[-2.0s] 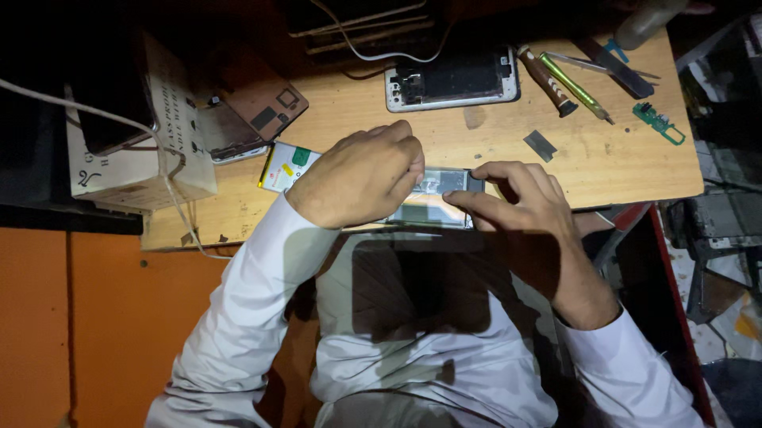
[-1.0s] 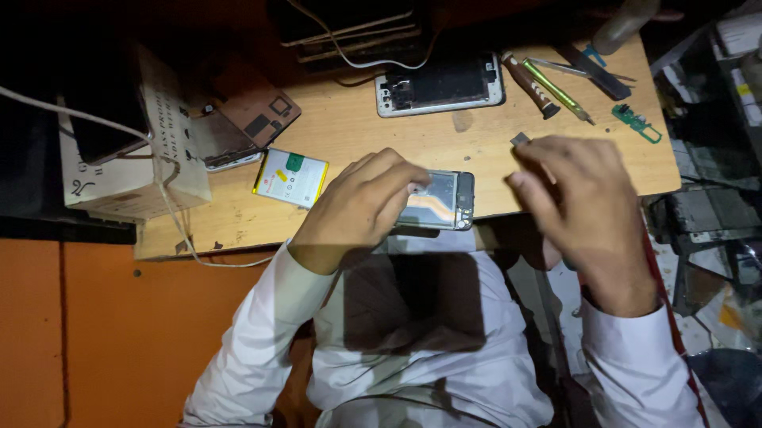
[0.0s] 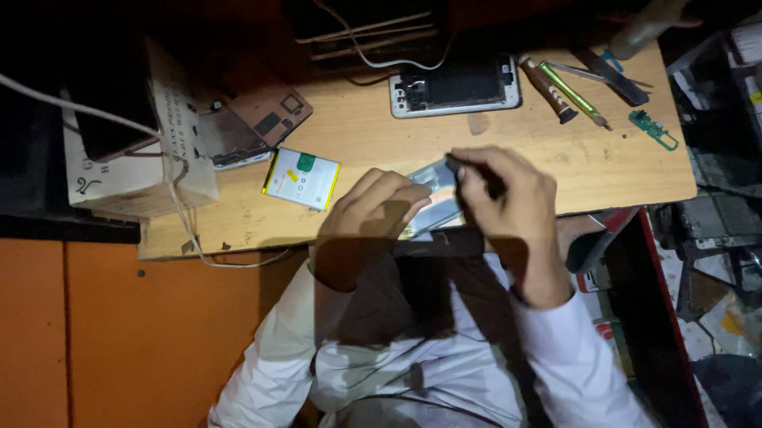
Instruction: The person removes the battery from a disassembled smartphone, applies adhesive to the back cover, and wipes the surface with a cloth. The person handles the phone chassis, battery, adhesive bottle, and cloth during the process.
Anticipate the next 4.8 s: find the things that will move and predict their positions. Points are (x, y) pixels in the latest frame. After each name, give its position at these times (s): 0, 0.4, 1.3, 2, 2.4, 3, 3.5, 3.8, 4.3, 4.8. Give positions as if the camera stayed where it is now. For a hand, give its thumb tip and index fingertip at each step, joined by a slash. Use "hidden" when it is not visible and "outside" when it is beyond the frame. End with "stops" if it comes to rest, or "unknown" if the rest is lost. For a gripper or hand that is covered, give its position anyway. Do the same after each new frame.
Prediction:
disassembled smartphone chassis: (423, 202) (421, 194) (424, 188) (423, 194) (424, 195) (427, 198) (434, 210) (449, 216) (544, 199) (577, 213)
small dark razor blade: (452, 160) (434, 168) (438, 172) (440, 177) (441, 178) (502, 154) (557, 132) stops
left hand: (427, 209)/(425, 197) (422, 199)/(415, 189) (415, 206)/(414, 189) (417, 200)/(411, 193) (419, 200)/(410, 194) (354, 173)/(353, 165) (373, 191)/(386, 171) (420, 226)/(418, 214) (531, 284)/(526, 208) (547, 284)/(543, 241)
right hand: (465, 168)/(459, 146) (444, 174)/(442, 156) (449, 185)/(445, 170) (453, 188)/(449, 173) (453, 188)/(450, 174) (555, 126)/(554, 117) (460, 237)/(462, 215) (473, 239)/(478, 220) (564, 197)/(565, 166) (618, 209)/(544, 163)

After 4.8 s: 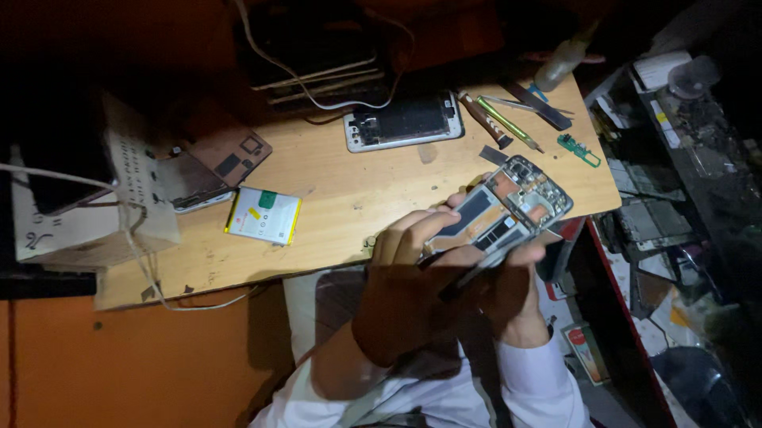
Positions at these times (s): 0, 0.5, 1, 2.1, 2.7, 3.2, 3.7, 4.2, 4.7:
disassembled smartphone chassis: (498, 221) (468, 211) (452, 163) (408, 141) (420, 145) (421, 173) (426, 184) (424, 177) (413, 170)
translucent needle-tip adhesive bottle: (560, 65) (560, 65) (560, 65) (560, 65) (560, 65) (560, 65) (560, 65) (578, 55) (532, 204)
silver-backed phone display panel: (498, 254) (467, 230) (469, 185) (190, 165) (205, 142) (242, 155) stops
left hand: (486, 288)/(474, 249) (465, 275)/(457, 223) (428, 188)/(436, 171) (391, 149)/(400, 128) (381, 143)/(410, 134) (371, 151)/(421, 159) (398, 188)/(399, 169) (392, 172)/(401, 155) (390, 179)/(393, 159)
right hand: (533, 215)/(475, 180) (511, 190)/(497, 143) (504, 138)/(500, 97) (187, 194)/(222, 118) (194, 195)/(214, 149) (494, 169)/(500, 157) (475, 181)/(488, 154) (553, 68)/(602, 35) (513, 212)/(529, 172)

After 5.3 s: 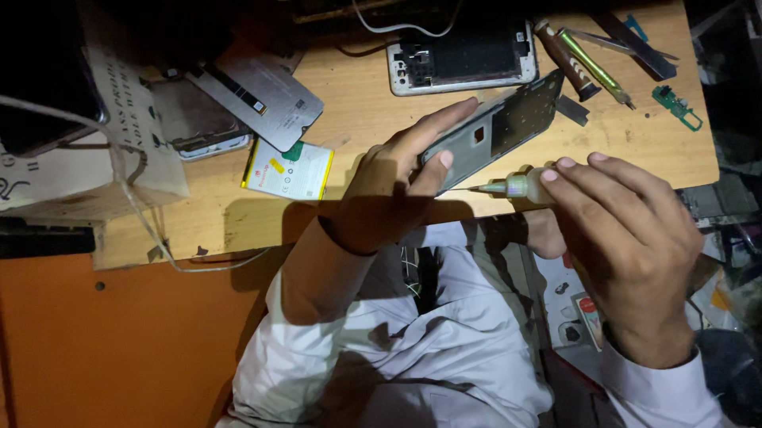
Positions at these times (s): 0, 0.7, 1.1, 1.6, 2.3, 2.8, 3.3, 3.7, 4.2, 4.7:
translucent needle-tip adhesive bottle: (533, 185) (522, 184) (538, 179) (553, 175) (580, 162) (600, 157) (630, 145) (655, 134) (662, 131) outside
right hand: (560, 200)/(549, 166) (547, 199)/(530, 172) (562, 194)/(551, 166) (577, 191)/(572, 160) (611, 190)/(609, 154) (621, 185)/(626, 141) (658, 170)/(662, 130) (677, 155)/(688, 112) (680, 149)/(693, 116) (737, 81)/outside

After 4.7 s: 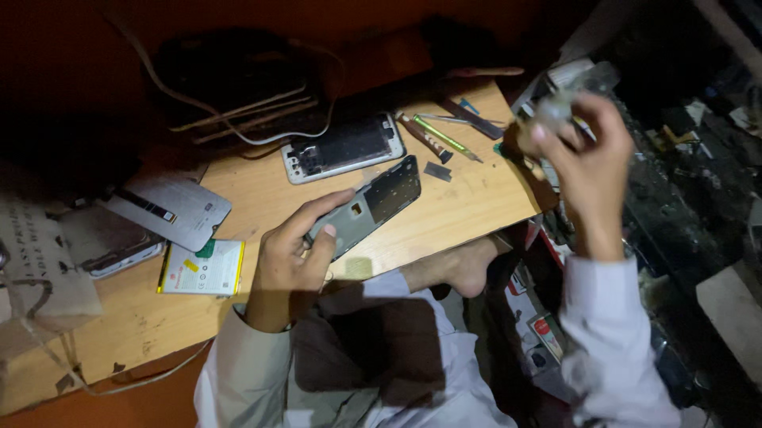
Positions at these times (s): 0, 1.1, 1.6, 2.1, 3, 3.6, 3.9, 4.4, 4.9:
small dark razor blade: (438, 171) (459, 233) (422, 196) (421, 195) (416, 202) (409, 206) (385, 235) (375, 241) (370, 249)
translucent needle-tip adhesive bottle: (550, 121) (481, 102) stops
left hand: (330, 225)/(346, 193) (347, 232)/(349, 201) (354, 235)/(354, 207) (353, 238)/(359, 216) (354, 240)/(357, 223) (354, 231)/(356, 209) (356, 239)/(358, 212) (350, 236)/(350, 204) (351, 234)/(351, 203)
right hand: (533, 132)/(562, 97) (468, 262)/(462, 228) (426, 198)/(431, 188) (423, 198)/(430, 198) (415, 204)/(425, 208) (411, 209)/(421, 214) (398, 229)/(402, 229) (369, 239)/(383, 243) (366, 249)/(373, 255)

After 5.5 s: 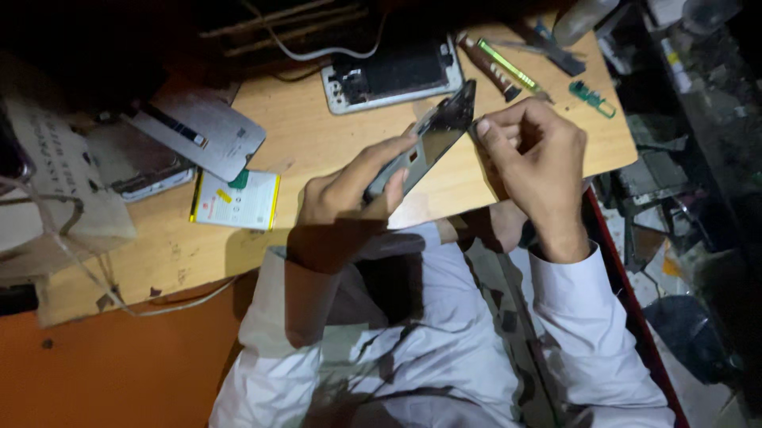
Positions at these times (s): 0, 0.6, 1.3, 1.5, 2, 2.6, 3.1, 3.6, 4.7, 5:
small dark razor blade: (474, 128) (467, 135) (461, 135) (456, 142) (454, 142) (435, 163) (426, 173) (418, 174) (402, 195) (434, 182)
left hand: (402, 177)/(409, 143) (405, 175)/(407, 143) (404, 175)/(406, 139) (404, 173)/(409, 138) (402, 174)/(406, 143) (407, 176)/(406, 137) (403, 175)/(407, 141) (398, 168)/(401, 137) (393, 169)/(399, 138) (397, 163)/(395, 124)
right hand: (485, 124)/(491, 124) (480, 127)/(488, 129) (473, 127)/(480, 130) (472, 130)/(478, 133) (462, 139)/(469, 142) (450, 155)/(455, 162) (433, 164)/(441, 170) (425, 179)/(431, 185) (409, 198)/(411, 205) (450, 188)/(453, 176)

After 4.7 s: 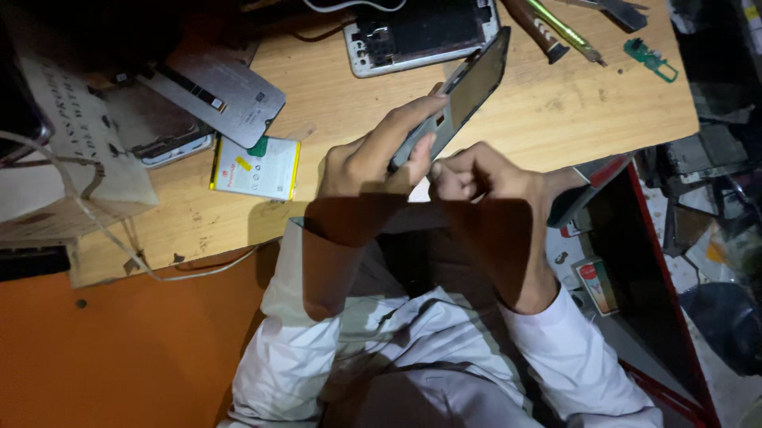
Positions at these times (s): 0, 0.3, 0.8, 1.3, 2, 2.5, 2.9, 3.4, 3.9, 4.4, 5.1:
disassembled smartphone chassis: (451, 103) (451, 106) (480, 120) (499, 170) (504, 159) (513, 152) (508, 151) stops
small dark razor blade: (432, 170) (469, 157) (510, 187) (532, 139) (591, 82) (566, 79) (558, 87) (552, 89) (552, 89) (545, 93) (516, 114)
left hand: (426, 141)/(436, 105) (431, 134)/(432, 90) (479, 179)/(433, 143) (483, 227)/(463, 124) (461, 188)/(457, 110) (504, 233)/(471, 122) (489, 222)/(460, 139) (489, 217)/(463, 138) (490, 219)/(462, 140) (488, 216)/(463, 138) (483, 219)/(461, 139)
right hand: (440, 173)/(442, 181) (486, 164)/(490, 151) (528, 196)/(503, 182) (539, 136)/(532, 142) (589, 87)/(595, 84) (575, 87)/(586, 72) (567, 89)/(577, 80) (564, 88)/(571, 85) (563, 91)/(569, 89) (558, 93)/(565, 89) (535, 110)/(538, 103)

